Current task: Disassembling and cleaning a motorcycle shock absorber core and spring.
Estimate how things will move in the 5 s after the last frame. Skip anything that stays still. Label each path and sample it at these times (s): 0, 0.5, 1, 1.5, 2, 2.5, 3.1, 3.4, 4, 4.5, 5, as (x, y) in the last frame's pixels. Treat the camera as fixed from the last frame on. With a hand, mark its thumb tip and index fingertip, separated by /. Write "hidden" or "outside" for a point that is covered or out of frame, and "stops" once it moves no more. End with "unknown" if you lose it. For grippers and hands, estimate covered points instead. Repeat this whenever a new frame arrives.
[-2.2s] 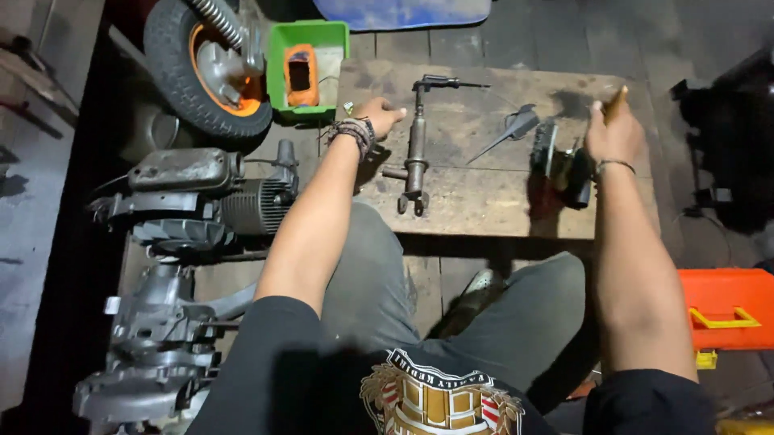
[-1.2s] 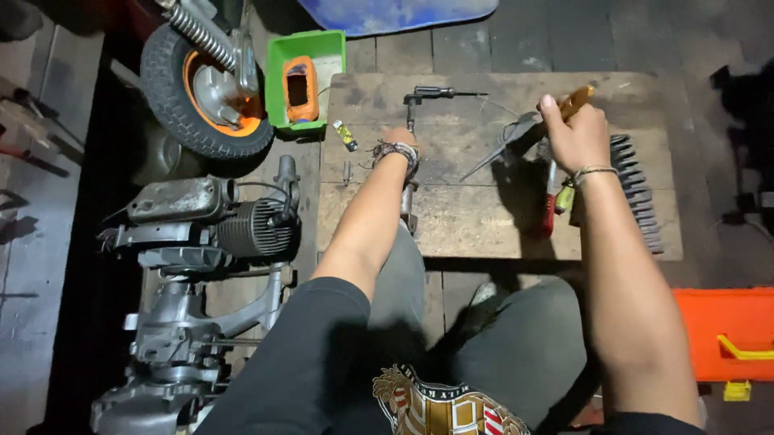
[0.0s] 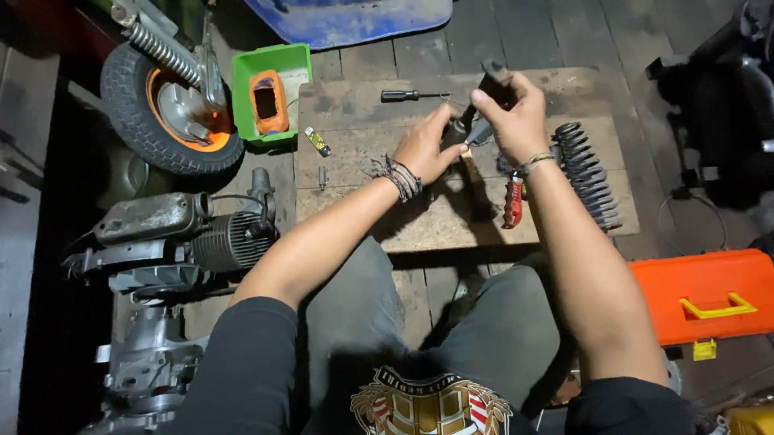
rusty shock absorber mounting bracket: (496, 82) (492, 81) (486, 79) (478, 90) (475, 95) stops
left hand: (465, 146)/(458, 121) (467, 147)/(459, 122) (462, 149)/(456, 119) (457, 152)/(449, 117) (456, 153)/(449, 122) (452, 153)/(448, 122) (452, 153)/(446, 124) (452, 154)/(448, 125) (458, 153)/(447, 126) (456, 154)/(447, 119) (450, 156)/(446, 125)
right hand: (473, 93)/(485, 88) (481, 94)/(481, 94) (472, 98)/(478, 90) (460, 110)/(470, 93) (460, 117)/(466, 102) (455, 118)/(468, 100) (453, 117)/(465, 95) (454, 116)/(462, 96) (459, 108)/(466, 101) (459, 109)/(464, 94) (453, 116)/(467, 98)

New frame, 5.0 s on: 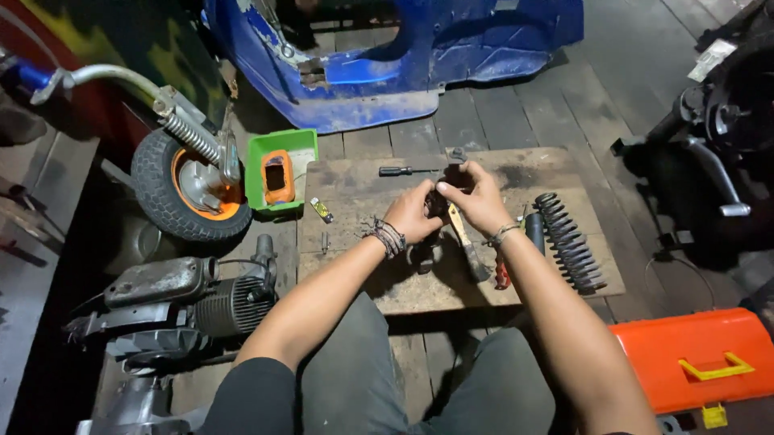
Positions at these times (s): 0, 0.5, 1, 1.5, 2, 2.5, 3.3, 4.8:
rusty shock absorber mounting bracket: (457, 172) (445, 177) (457, 178) (460, 179) (513, 165) (463, 174) (476, 171) (472, 187)
right hand: (441, 188)/(452, 174) (440, 193)/(439, 180) (445, 192)/(440, 181) (438, 192)/(437, 178) (492, 179)/(484, 167) (439, 195)/(450, 180) (446, 185)/(457, 170) (448, 198)/(481, 187)

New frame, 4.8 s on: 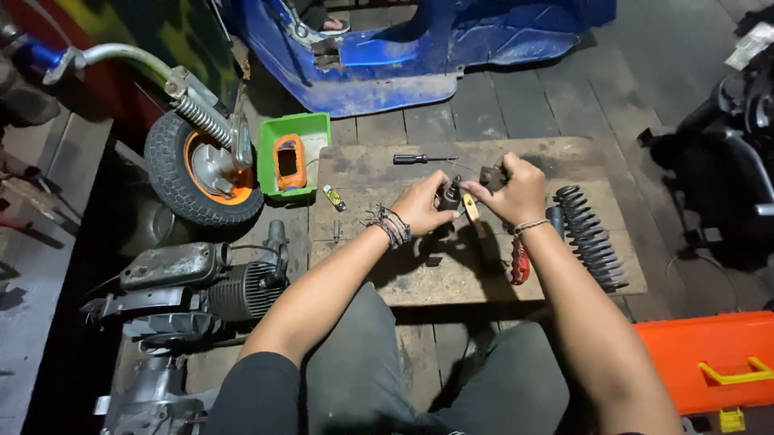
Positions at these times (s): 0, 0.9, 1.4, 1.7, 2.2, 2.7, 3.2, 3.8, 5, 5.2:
right hand: (467, 188)/(503, 177) (473, 173)/(506, 173) (482, 174)/(514, 172) (472, 179)/(500, 175) (473, 180)/(505, 175) (473, 180)/(507, 172) (483, 177)/(514, 173) (460, 193)/(488, 183) (467, 184)/(501, 179) (465, 190)/(498, 183)

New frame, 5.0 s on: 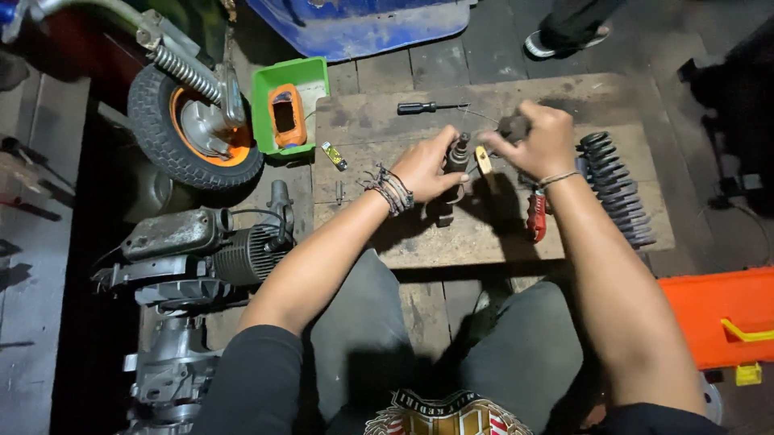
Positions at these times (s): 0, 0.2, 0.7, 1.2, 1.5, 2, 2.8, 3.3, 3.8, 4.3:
metal shock absorber core: (453, 170) (451, 168) (454, 170) (453, 169) (451, 171) (460, 173) (466, 169) (460, 166) (438, 144) (429, 149)
left hand: (464, 180)/(457, 149) (458, 176)/(453, 147) (462, 181)/(458, 148) (460, 183)/(457, 151) (462, 181)/(456, 148) (472, 180)/(470, 153) (473, 184)/(469, 156) (462, 184)/(458, 157) (447, 161)/(437, 130) (441, 161)/(429, 132)
right hand: (480, 138)/(518, 131) (476, 144)/(515, 134) (468, 146)/(508, 134) (463, 156)/(503, 137) (488, 139)/(530, 126) (479, 150)/(525, 133) (480, 151)/(523, 134) (499, 144)/(541, 134) (517, 168)/(538, 170) (497, 186)/(506, 176)

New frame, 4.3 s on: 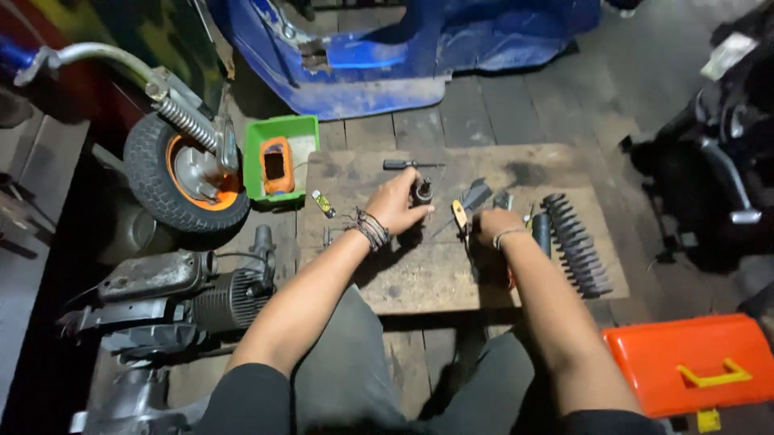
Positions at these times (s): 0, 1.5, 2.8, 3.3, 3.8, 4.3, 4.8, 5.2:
metal shock absorber core: (418, 201) (408, 201) (427, 206) (432, 204) (435, 203) stops
left hand: (429, 211)/(419, 186) (415, 208)/(407, 192) (425, 213)/(424, 195) (428, 214)/(427, 196) (436, 202)/(429, 194) (430, 211)/(430, 195) (439, 215)/(439, 194) (438, 205)/(441, 205)
right hand: (476, 236)/(484, 227) (413, 191)/(417, 182) (436, 198)/(448, 190) (442, 196)/(451, 188) (439, 196)/(458, 187) (439, 191)/(454, 188) (440, 196)/(451, 187) (439, 194)/(441, 186)

